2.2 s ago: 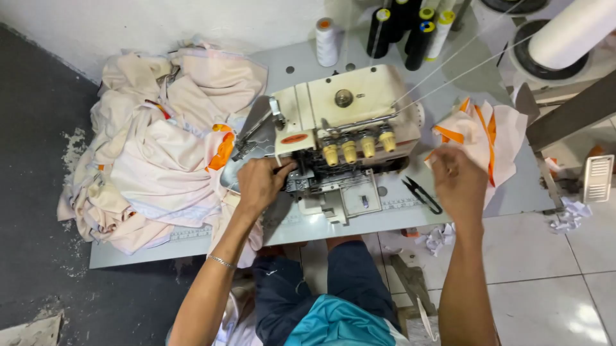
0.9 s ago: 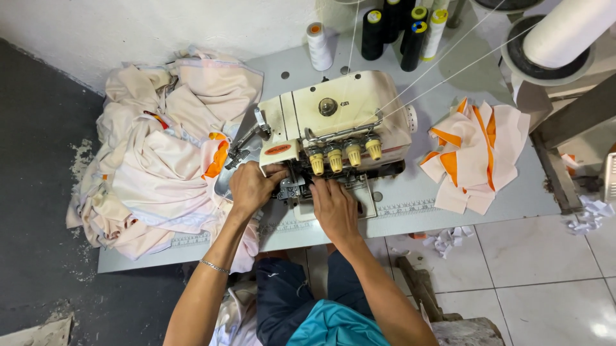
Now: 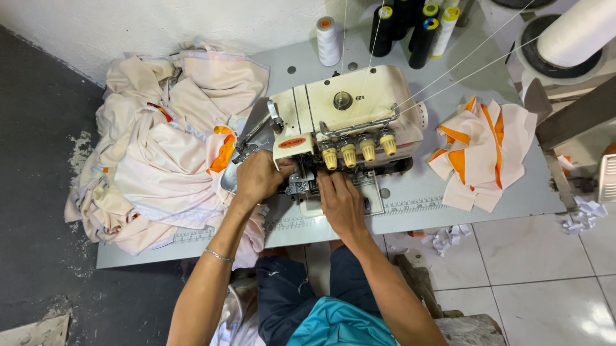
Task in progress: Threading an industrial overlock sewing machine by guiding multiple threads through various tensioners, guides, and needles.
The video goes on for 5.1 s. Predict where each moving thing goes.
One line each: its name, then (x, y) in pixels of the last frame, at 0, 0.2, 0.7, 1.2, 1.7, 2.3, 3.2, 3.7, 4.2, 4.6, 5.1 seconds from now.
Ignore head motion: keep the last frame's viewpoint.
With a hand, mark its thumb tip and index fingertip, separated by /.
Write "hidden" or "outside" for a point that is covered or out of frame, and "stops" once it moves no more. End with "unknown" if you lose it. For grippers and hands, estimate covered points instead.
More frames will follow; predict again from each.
left hand: (295, 169)/(292, 168) (291, 169)/(289, 168) (290, 177)/(284, 157) (287, 172)/(280, 163) (290, 166)/(280, 156) (291, 179)/(283, 166) (283, 173)/(278, 168) (284, 172)/(275, 168) (281, 176)/(275, 170) (278, 172)/(281, 173) (278, 169)/(279, 171)
right hand: (322, 180)/(320, 175) (321, 180)/(322, 174) (326, 184)/(329, 177) (333, 185)/(336, 176) (332, 185)/(337, 178) (333, 186)/(337, 178) (331, 190)/(335, 182) stops

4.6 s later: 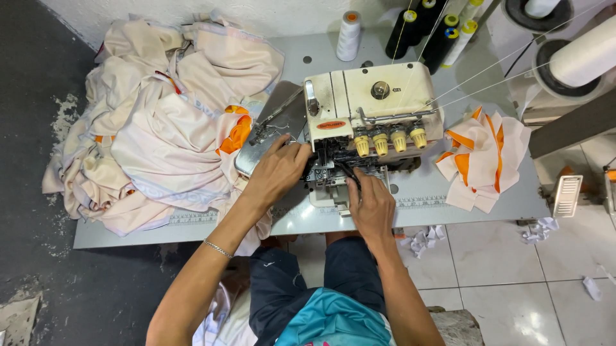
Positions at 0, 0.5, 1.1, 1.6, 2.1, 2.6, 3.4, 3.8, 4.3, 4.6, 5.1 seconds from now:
left hand: (298, 157)/(303, 158) (298, 153)/(299, 156) (307, 156)/(302, 163) (311, 156)/(306, 156) (307, 159)/(302, 152) (307, 157)/(300, 152) (308, 160)/(299, 156) (309, 156)/(297, 155) (302, 161)/(292, 157) (297, 159)/(284, 152) (308, 159)/(300, 153)

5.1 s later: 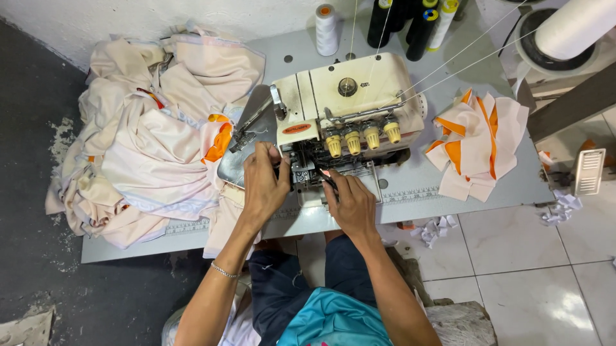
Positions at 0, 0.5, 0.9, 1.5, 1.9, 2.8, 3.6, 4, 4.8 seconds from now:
black thread snips: (327, 179) (328, 183) (332, 184) (328, 183) (327, 183) (325, 172) (318, 164) (327, 168) (344, 176)
left hand: (286, 161)/(276, 156) (279, 136)/(272, 128) (249, 144)/(233, 138) (275, 164)/(264, 155) (285, 158)/(274, 149) (293, 159)/(285, 145) (288, 145)/(284, 134) (287, 143)/(287, 128) (213, 147)/(214, 130)
right hand: (324, 182)/(330, 174) (325, 185)/(329, 179) (325, 184)/(331, 177) (324, 185)/(329, 178) (323, 187)/(329, 179) (323, 178)/(329, 167) (316, 171)/(319, 161) (317, 169)/(317, 160) (321, 174)/(336, 162)

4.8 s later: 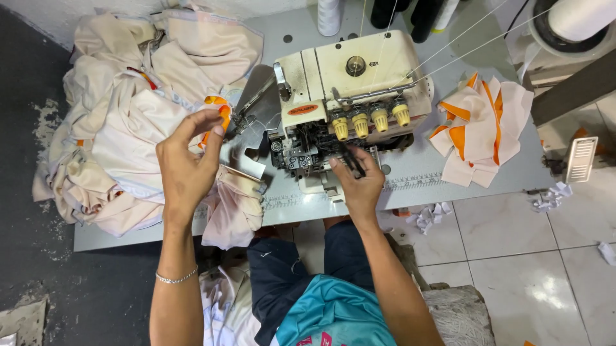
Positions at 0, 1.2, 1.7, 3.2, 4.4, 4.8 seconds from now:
black thread snips: (351, 161) (349, 163) (335, 155) (423, 161) (437, 169) (435, 170)
white thread strand: (260, 130) (215, 168) (234, 168) (235, 257) (112, 253) hidden
left hand: (219, 129)/(219, 110) (172, 177)/(167, 181) (230, 168)/(225, 153) (206, 286)/(207, 278) (78, 307)/(54, 233) (163, 259)/(171, 217)
right hand: (328, 160)/(344, 148) (339, 161)/(343, 161) (326, 161)/(329, 149) (418, 155)/(420, 153) (430, 166)/(435, 162) (425, 173)/(438, 161)

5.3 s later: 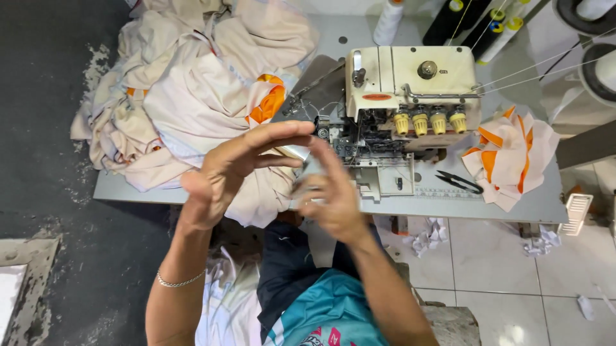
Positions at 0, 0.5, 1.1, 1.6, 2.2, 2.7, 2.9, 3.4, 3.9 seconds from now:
white thread strand: hidden hidden hidden (307, 233) (377, 226) (396, 205) (345, 242) hidden hidden
left hand: (185, 181)/(295, 130) (228, 113)/(225, 93) (236, 137)/(239, 129) (298, 195)/(295, 179) (369, 245)/(373, 242) (348, 175)/(357, 170) (314, 153)/(324, 143) (339, 155)/(337, 149) (298, 109)/(298, 103)

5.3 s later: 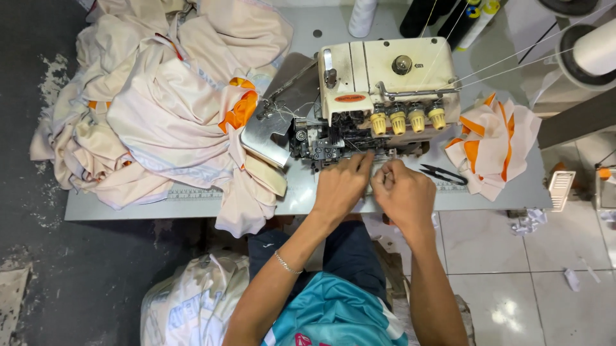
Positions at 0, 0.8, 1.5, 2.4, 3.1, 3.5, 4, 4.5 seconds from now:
white thread strand: (371, 158) (362, 144) (360, 142) (368, 143) (371, 146) (370, 146) (360, 145) (368, 146)
left hand: (362, 168)/(371, 156) (369, 162)/(377, 149) (369, 160)/(371, 150) (387, 162)/(384, 154) (391, 161)/(391, 155) (393, 165)/(394, 156) (381, 156)/(378, 152) (402, 167)/(397, 169)
right hand: (382, 174)/(388, 176) (452, 98)/(449, 85) (449, 102)/(444, 94) (453, 93)/(448, 98) (453, 113)/(453, 86) (456, 111)/(451, 87) (458, 120)/(456, 89) (456, 102)/(451, 89)

